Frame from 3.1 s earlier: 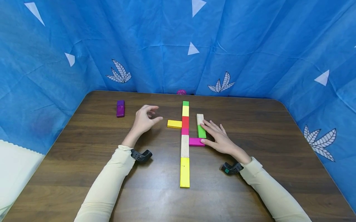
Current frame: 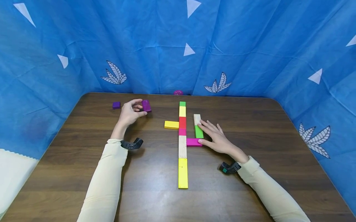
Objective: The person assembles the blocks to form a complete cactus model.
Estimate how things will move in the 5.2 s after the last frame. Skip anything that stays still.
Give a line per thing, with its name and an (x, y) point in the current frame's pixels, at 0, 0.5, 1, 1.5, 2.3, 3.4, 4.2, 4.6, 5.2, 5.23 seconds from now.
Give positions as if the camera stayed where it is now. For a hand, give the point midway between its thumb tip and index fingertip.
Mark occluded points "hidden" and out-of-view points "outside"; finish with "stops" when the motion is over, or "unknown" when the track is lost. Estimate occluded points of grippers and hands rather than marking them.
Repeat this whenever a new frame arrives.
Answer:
long purple block: (146, 106) (162, 112) (164, 115) stops
left hand: (142, 106) (158, 111) (160, 116) (160, 116) (162, 116) (157, 113) (111, 101) (111, 103) stops

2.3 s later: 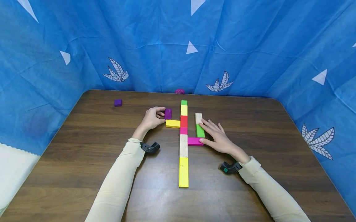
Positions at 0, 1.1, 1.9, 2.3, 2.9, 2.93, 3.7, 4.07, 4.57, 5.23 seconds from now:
small square purple block: (118, 102) (118, 102) (118, 102) (118, 103) (119, 103) (119, 103) (130, 100) (152, 99) (163, 104) (166, 106)
left hand: (164, 114) (159, 111) (113, 98) (113, 101) (114, 103) (114, 103) (126, 100) (148, 99) (160, 104) (163, 105)

